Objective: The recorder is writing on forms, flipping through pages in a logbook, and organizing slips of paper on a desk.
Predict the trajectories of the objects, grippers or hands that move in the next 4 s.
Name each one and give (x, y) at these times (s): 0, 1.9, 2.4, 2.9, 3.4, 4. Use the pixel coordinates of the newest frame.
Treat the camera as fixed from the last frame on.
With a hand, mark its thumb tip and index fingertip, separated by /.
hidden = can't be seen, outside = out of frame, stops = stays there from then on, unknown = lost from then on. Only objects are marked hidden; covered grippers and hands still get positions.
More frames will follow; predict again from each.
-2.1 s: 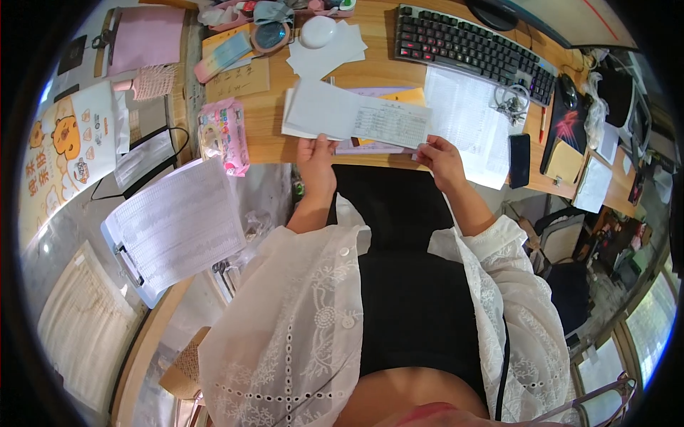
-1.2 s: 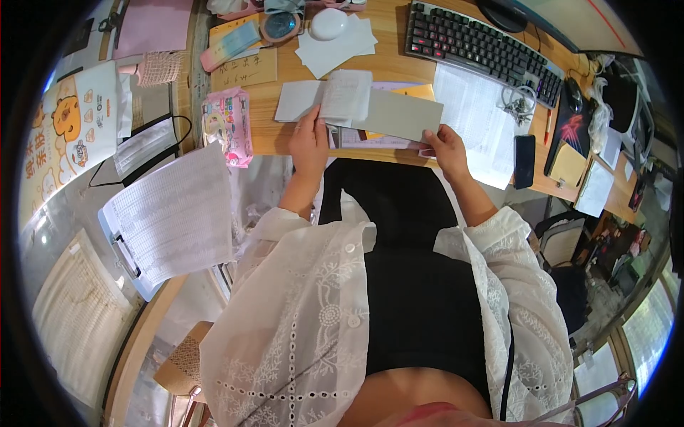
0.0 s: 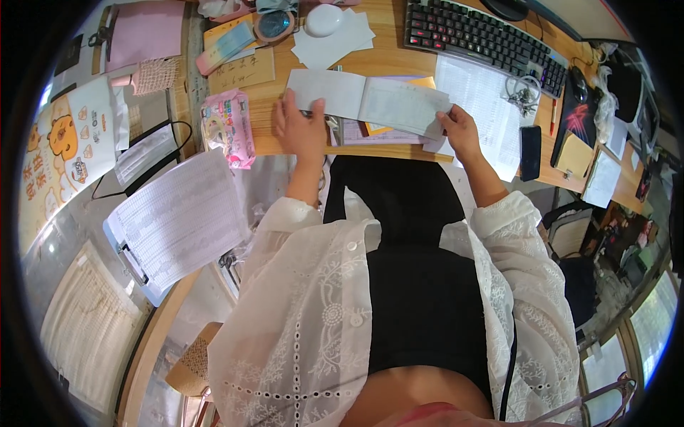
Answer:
yellow-covered receipt booklet: (419, 83) (424, 134) (431, 144) (397, 136) (378, 134) (398, 153)
left hand: (312, 105)/(285, 94) (367, 114)/(366, 93) (402, 152)/(399, 133) (362, 128)/(367, 122) (295, 133)/(287, 128) (295, 145)/(292, 139)
right hand: (439, 113)/(436, 110) (449, 151)/(447, 151) (452, 162)/(449, 160) (446, 159)/(438, 148) (441, 148)/(431, 131) (449, 166)/(436, 148)

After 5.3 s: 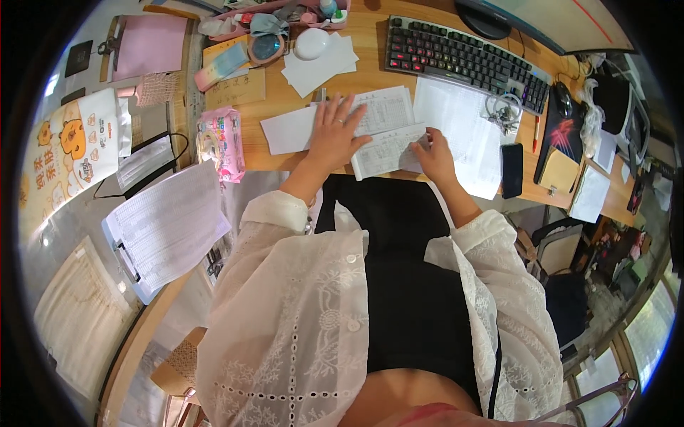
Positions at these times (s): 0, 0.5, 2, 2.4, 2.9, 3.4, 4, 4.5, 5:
stack of white paper slips: (320, 65) (324, 62) (293, 80) (285, 85) (257, 87) (227, 95) stops
tan paper pad with metal clip: (559, 172) (559, 172) (559, 172) (559, 172) (559, 172) (559, 172) (559, 172) (559, 172) (533, 149)
left hand: (364, 131)/(359, 104) (303, 77)/(295, 80) (203, 73)/(221, 71) (285, 104)/(267, 82) (236, 111)/(235, 107) (261, 120)/(258, 115) (334, 88)/(333, 79) (468, 123)/(471, 116) (556, 202)/(557, 197)
right hand: (421, 142)/(427, 131) (352, 55)/(365, 44) (335, 76)/(335, 69) (333, 78)/(329, 66) (281, 84)/(293, 83) (319, 63)/(327, 55) (497, 111)/(513, 120) (529, 156)/(526, 157) (533, 188)/(531, 188)

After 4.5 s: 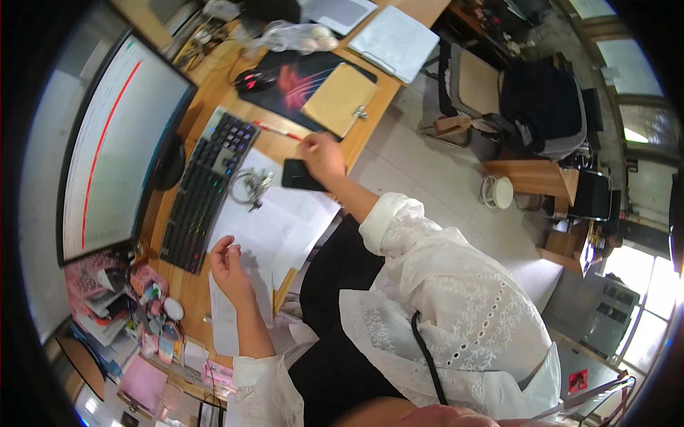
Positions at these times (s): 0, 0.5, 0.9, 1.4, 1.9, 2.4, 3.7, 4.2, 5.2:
yellow-covered receipt booklet: (263, 290) (263, 290) (263, 290) (263, 290) (263, 290) (263, 290) (259, 291) (255, 300) (248, 307)
tan paper pad with metal clip: (340, 98) (327, 106) (344, 83) (228, 319) outside outside stops
left hand: (230, 249)/(228, 241) (339, 151)/(337, 144) (283, 203)/(279, 196) (234, 358)/(200, 360) outside outside (260, 318)/(233, 317) (260, 314)/(234, 311) (169, 270)/(176, 262)
right hand: (303, 147)/(309, 146) (370, 119)/(371, 120) (359, 81)/(358, 86) (218, 297)/(206, 316) (239, 394)/(231, 398) (244, 379)/(239, 380) (271, 260)/(266, 247) (270, 275)/(271, 268) (243, 107)/(246, 114)

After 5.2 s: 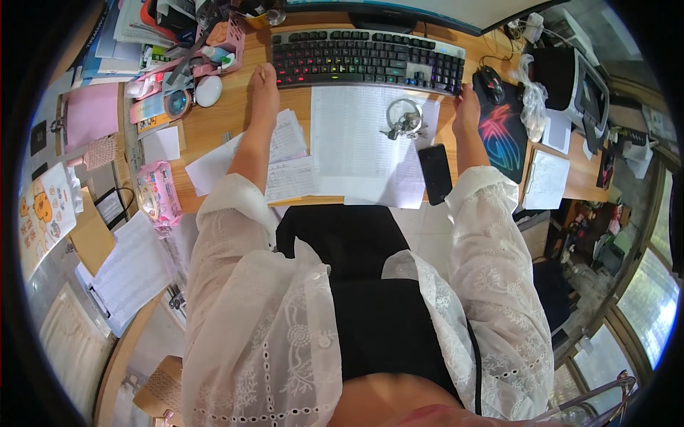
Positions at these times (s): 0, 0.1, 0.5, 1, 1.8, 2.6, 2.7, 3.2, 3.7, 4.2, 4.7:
yellow-covered receipt booklet: (233, 155) (233, 155) (233, 155) (233, 155) (233, 155) (233, 155) (233, 155) (233, 155) (233, 155) (249, 153) (243, 154)
yellow-covered receipt booklet: (289, 178) (289, 178) (289, 178) (289, 178) (289, 178) (280, 182) (284, 180) (265, 176) (254, 204) (301, 172) (277, 160)
black smartphone: (435, 173) (435, 173) (434, 168) (454, 154) stops
keys on a large ring: (404, 121) (404, 121) (404, 121) (402, 121) (492, 143) (470, 146) stops
large white printed sheets: (369, 144) (369, 144) (369, 144) (366, 143) (388, 151) (369, 150) stops
left hand: (266, 66)/(272, 68) (273, 62)/(271, 62) (363, 194)/(362, 159) (355, 204)/(362, 172) (371, 204)/(380, 192) (242, 196)/(242, 195) (241, 194)/(242, 193) (247, 177)/(242, 168) (257, 196)/(262, 184) (252, 171)/(249, 155) (255, 182)/(251, 168)
right hand: (471, 85)/(459, 86) (471, 86)/(463, 86) (424, 183)/(441, 155) (410, 146)/(415, 125) (490, 150)/(501, 145) (325, 174)/(330, 170) (333, 172)/(334, 166) (331, 157)/(328, 145) (305, 192)/(302, 177) (338, 170)/(339, 163) (317, 153)/(321, 141)

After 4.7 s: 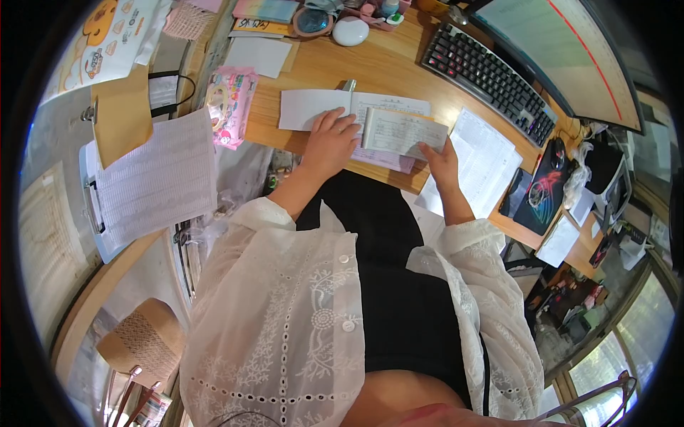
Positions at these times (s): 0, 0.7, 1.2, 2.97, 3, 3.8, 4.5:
yellow-covered receipt booklet: (355, 109) (349, 112) (350, 113) (344, 104) (340, 101) (306, 70) (408, 128)
yellow-covered receipt booklet: (405, 133) (400, 139) (400, 140) (398, 111) (384, 123) (328, 85) (417, 142)
pink forms in a bulldog clip: (379, 157) (379, 157) (379, 157) (379, 157) (379, 157) (384, 133) (571, 316)
left hand: (356, 142)/(358, 126) (292, 116)/(300, 118) (295, 114)/(300, 112) (321, 100)/(322, 88) (315, 96)/(315, 83) (282, 67)/(270, 58) (466, 201)/(465, 173)
right hand: (424, 143)/(429, 134) (424, 148)/(426, 138) (424, 149)/(425, 136) (400, 113)/(396, 102) (402, 114)/(397, 102) (393, 145)/(401, 142) (528, 247)/(521, 226)

